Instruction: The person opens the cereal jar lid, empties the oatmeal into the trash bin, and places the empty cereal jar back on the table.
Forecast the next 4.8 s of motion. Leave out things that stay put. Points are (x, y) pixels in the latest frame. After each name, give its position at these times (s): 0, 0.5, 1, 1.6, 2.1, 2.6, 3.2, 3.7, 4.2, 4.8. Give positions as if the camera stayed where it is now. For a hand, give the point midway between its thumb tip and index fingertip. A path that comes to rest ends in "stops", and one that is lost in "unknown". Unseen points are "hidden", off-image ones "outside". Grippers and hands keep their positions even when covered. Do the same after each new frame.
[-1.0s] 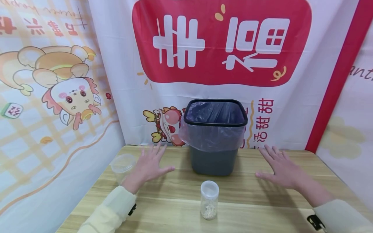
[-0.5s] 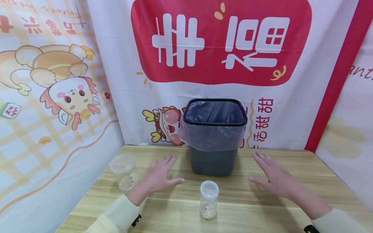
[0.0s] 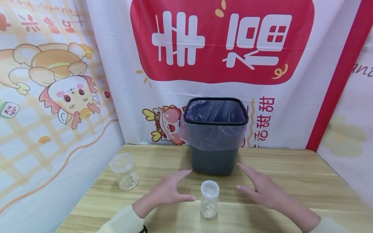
tall clear plastic cereal jar: (209, 203) (209, 203) (209, 203) (210, 203) (212, 200) (213, 197) (215, 196) (216, 197) (215, 192) (213, 192)
round translucent jar lid: (210, 188) (210, 188) (210, 188) (211, 187) (217, 183) (222, 182) (225, 182) (226, 181) (224, 177) (222, 177)
left hand: (190, 183) (203, 194) (210, 201) (213, 201) (215, 197) (216, 196) (217, 197) (218, 199) (218, 195) (216, 193)
right hand: (234, 174) (222, 180) (213, 186) (211, 186) (212, 182) (214, 180) (216, 179) (217, 180) (220, 176) (217, 178)

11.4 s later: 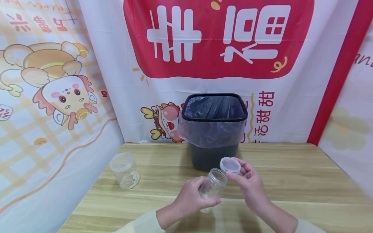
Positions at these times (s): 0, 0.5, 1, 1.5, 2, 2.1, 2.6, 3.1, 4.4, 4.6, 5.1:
tall clear plastic cereal jar: (212, 189) (212, 188) (212, 187) (213, 188) (212, 188) (212, 188) (212, 188) (212, 187) (214, 193) (214, 194) (215, 196)
round translucent jar lid: (230, 166) (239, 162) (245, 163) (248, 175) (247, 184) (246, 185) (246, 188) (247, 188) stops
right hand: (226, 166) (234, 163) (239, 162) (244, 176) (245, 183) (244, 185) (245, 191) (243, 184) (217, 187) (216, 188) (210, 190)

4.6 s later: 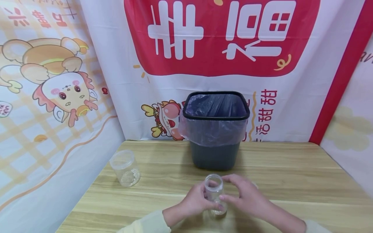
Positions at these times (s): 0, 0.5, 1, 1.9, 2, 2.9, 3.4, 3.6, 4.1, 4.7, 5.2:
tall clear plastic cereal jar: (215, 194) (216, 196) (216, 196) (228, 186) (229, 185) (242, 176) (255, 160) (259, 150) (263, 115) (247, 93) (242, 95)
left hand: (219, 196) (219, 197) (221, 197) (205, 169) (202, 161) (193, 117) (193, 114) stops
right hand: (217, 187) (211, 189) (209, 190) (221, 179) (222, 178) (235, 168) (249, 152) (251, 142) (254, 111) (237, 92) (230, 97)

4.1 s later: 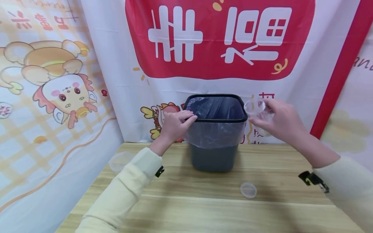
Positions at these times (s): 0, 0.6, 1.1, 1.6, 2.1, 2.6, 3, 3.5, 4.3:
tall clear plastic cereal jar: (261, 116) (245, 95) (240, 98) (239, 97) (236, 94) (230, 92) (226, 93) (227, 92) (226, 83)
right hand: (252, 113) (236, 94) (229, 99) (230, 102) (227, 101) (222, 100) (220, 102) (222, 102) (221, 95)

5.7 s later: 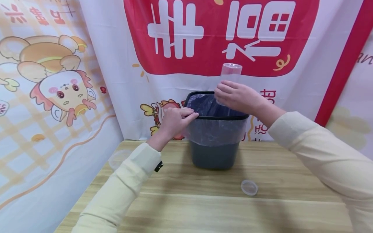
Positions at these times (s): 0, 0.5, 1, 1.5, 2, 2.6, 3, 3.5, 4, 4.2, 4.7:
tall clear plastic cereal jar: (228, 84) (249, 80) (264, 89) (266, 112) (260, 138) (243, 165) (233, 173) (230, 176) stops
left hand: (194, 115) (194, 114) (195, 114) (194, 114) (194, 114) (194, 117) (194, 115) (194, 113) (177, 109) (166, 111) (134, 125)
right hand: (222, 95) (234, 84) (254, 88) (260, 107) (255, 131) (239, 160) (229, 168) (227, 170) (226, 170) (225, 169) (233, 165)

